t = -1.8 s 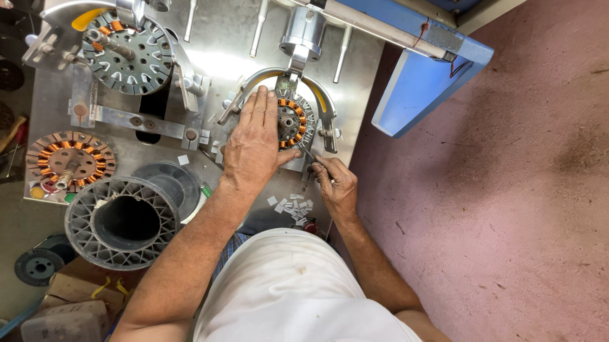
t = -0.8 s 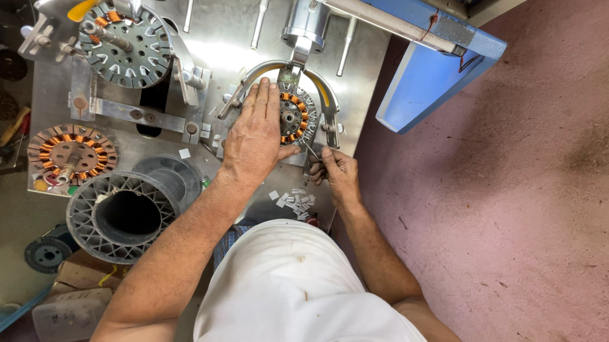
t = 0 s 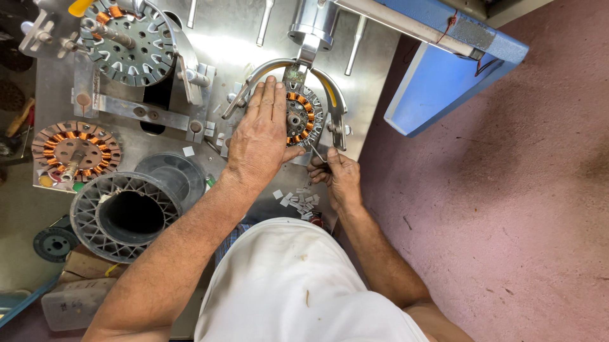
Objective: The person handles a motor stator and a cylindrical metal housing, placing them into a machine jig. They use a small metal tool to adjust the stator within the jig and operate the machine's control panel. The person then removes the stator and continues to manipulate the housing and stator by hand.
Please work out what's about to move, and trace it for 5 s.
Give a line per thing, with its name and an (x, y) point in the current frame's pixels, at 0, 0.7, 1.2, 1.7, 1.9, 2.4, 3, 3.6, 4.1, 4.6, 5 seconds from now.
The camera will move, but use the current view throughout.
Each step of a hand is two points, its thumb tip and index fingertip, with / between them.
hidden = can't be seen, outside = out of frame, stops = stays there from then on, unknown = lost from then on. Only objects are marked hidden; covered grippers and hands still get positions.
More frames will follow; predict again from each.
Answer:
small metal hex key: (317, 153) (321, 153) (314, 152) (301, 159) (303, 155) (299, 153) (302, 156) (302, 156) (298, 162) (302, 158) (338, 166)
copper-wound motor stator with shaft: (295, 120) (295, 114) (289, 123) (279, 106) (278, 106) (283, 109) (286, 111) stops
left hand: (303, 158)/(279, 84) (302, 156)/(280, 82) (291, 151)/(265, 111) (279, 131)/(272, 117) (283, 130)/(272, 120) (266, 124)/(275, 115) (278, 132)/(286, 129) (277, 129)/(287, 129) (272, 129)/(284, 127) (284, 134)/(274, 119) (283, 130)/(279, 122)
right hand: (332, 148)/(316, 160) (332, 145)/(320, 159) (325, 152)/(314, 156) (310, 167)/(307, 175) (311, 164)/(306, 170) (305, 159)/(301, 164) (307, 161)/(303, 168) (309, 158)/(303, 165) (297, 168)/(308, 177) (305, 170)/(314, 174) (340, 183)/(347, 188)

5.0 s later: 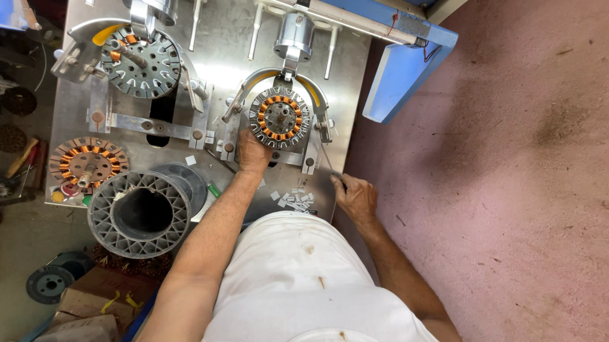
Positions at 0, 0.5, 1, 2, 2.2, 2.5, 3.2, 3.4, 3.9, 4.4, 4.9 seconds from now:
copper-wound motor stator with shaft: (280, 117) (280, 119) (282, 120) (281, 115) (281, 113) (279, 113) (281, 111) (282, 108) (284, 102) (282, 104) (283, 107)
left hand: (276, 133)/(272, 126) (273, 135)/(267, 129) (274, 137)/(268, 128) (275, 133)/(268, 124) (276, 133)/(268, 123) (277, 135)/(267, 121) (279, 135)/(268, 118) (280, 134)/(268, 117) (283, 131)/(269, 115) (284, 130)/(269, 114) (277, 128)/(264, 115)
right hand: (332, 177)/(338, 183) (321, 171)/(328, 176) (319, 171)/(333, 169) (306, 232)/(307, 215) (303, 233)/(309, 210) (300, 233)/(313, 201) (299, 229)/(314, 202) (300, 227)/(308, 213) (304, 228)/(310, 218) (341, 142)/(345, 134) (285, 35)/(290, 42)

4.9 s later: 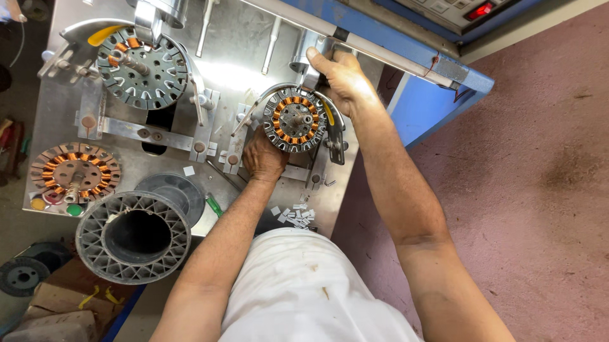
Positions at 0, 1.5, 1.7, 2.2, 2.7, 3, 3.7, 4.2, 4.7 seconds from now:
left hand: (287, 141)/(275, 127) (289, 126)/(275, 115) (288, 126)/(279, 113) (288, 127)/(279, 113) (288, 127)/(274, 114) (289, 125)/(280, 111) (288, 135)/(276, 117) (288, 136)/(284, 129) (287, 135)/(275, 122)
right hand: (309, 51)/(310, 55) (304, 151)/(311, 116) (304, 153)/(312, 118) (284, 90)/(286, 84) (301, 70)/(296, 66) (273, 75)/(274, 75) (289, 102)/(298, 85) (332, 199)/(337, 188) (337, 194)/(342, 192)

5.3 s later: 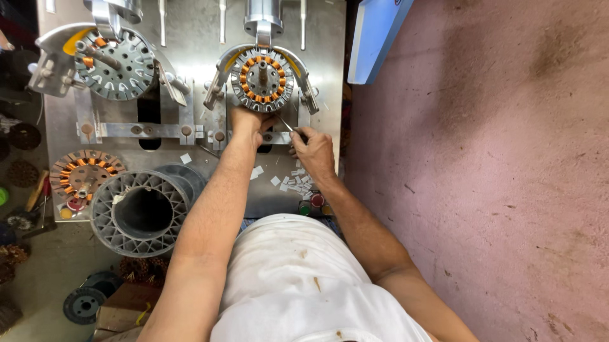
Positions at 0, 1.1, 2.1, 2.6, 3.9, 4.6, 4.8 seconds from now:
copper-wound motor stator with shaft: (262, 79) (268, 80) (272, 83) (274, 84) (259, 77) stops
left hand: (258, 97)/(264, 94) (266, 99)/(270, 97) (255, 105)/(265, 96) (257, 105)/(268, 98) (250, 163)/(254, 149) (256, 164)/(255, 150) (258, 165)/(256, 151)
right hand: (292, 133)/(290, 132) (290, 127)/(288, 120) (285, 124)/(294, 130) (292, 118)/(297, 133) outside outside outside

